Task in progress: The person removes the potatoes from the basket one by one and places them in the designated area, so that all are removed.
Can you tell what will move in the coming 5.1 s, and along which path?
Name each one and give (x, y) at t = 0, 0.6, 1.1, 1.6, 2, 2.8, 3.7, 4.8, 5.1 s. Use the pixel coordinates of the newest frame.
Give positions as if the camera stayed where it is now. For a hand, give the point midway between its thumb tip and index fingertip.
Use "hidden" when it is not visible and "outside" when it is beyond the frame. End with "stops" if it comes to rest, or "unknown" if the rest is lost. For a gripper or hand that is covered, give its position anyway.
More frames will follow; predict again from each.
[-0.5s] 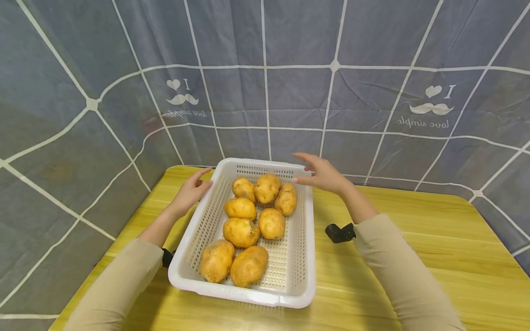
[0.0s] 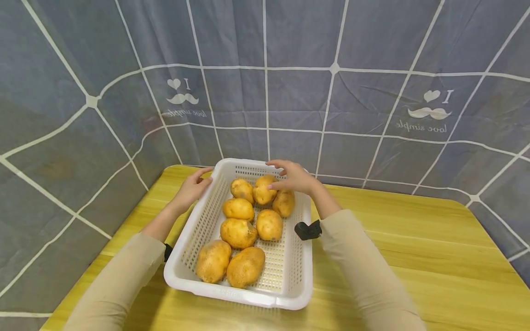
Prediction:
round yellow potato: (264, 190) (264, 190) (264, 190) (264, 191) (263, 191) (261, 189) (258, 189) (268, 180) (274, 178)
right hand: (264, 175) (258, 182) (257, 185) (256, 188) (256, 188) (253, 187) (250, 187) (260, 178) (267, 176)

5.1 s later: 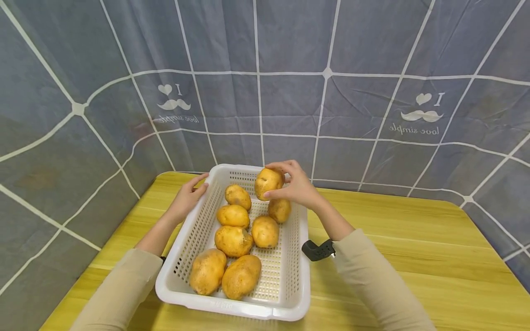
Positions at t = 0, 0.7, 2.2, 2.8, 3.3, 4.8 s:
round yellow potato: (268, 183) (289, 179) (328, 190) (336, 199) (333, 203) (329, 195)
right hand: (261, 181) (283, 176) (322, 186) (330, 196) (328, 200) (326, 190)

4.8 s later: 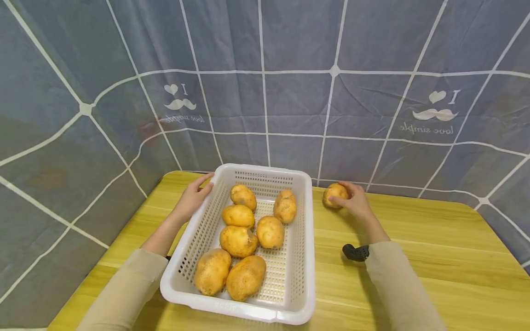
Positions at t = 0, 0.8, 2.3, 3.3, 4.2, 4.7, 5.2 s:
right hand: (333, 191) (338, 182) (283, 183) (272, 199) (272, 206) (273, 203) (271, 196)

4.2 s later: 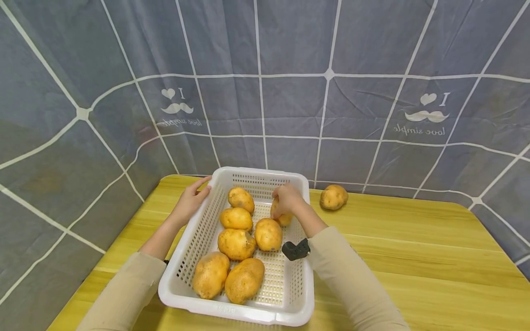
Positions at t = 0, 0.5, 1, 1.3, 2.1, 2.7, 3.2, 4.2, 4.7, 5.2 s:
brownish oval potato: (282, 211) (280, 209) (277, 203) (275, 202) (280, 200) (302, 203) (323, 210) (353, 223) (356, 218) (357, 211)
right hand: (270, 208) (271, 205) (268, 198) (266, 196) (274, 194) (297, 198) (317, 207) (350, 216) (355, 211) (356, 203)

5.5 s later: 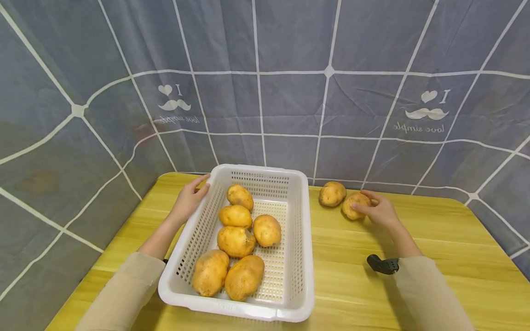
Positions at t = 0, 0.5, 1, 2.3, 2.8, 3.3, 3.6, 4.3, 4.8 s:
brownish oval potato: (355, 206) (356, 202) (353, 197) (349, 196) stops
right hand: (355, 198) (354, 195) (352, 191) (354, 187) (345, 179) (319, 180) (306, 178) (272, 186) (260, 198)

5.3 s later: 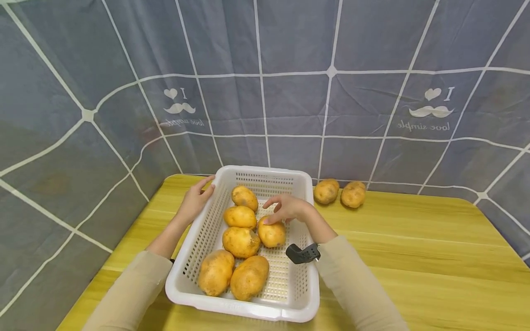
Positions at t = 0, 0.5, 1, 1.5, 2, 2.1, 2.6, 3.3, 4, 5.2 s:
smooth golden potato: (272, 232) (273, 233) (272, 231) (271, 228) (269, 221) (268, 219) (267, 214) (274, 205) (302, 199) (357, 214)
right hand: (261, 216) (260, 225) (260, 226) (260, 223) (259, 216) (258, 214) (258, 207) (265, 197) (294, 191) (351, 204)

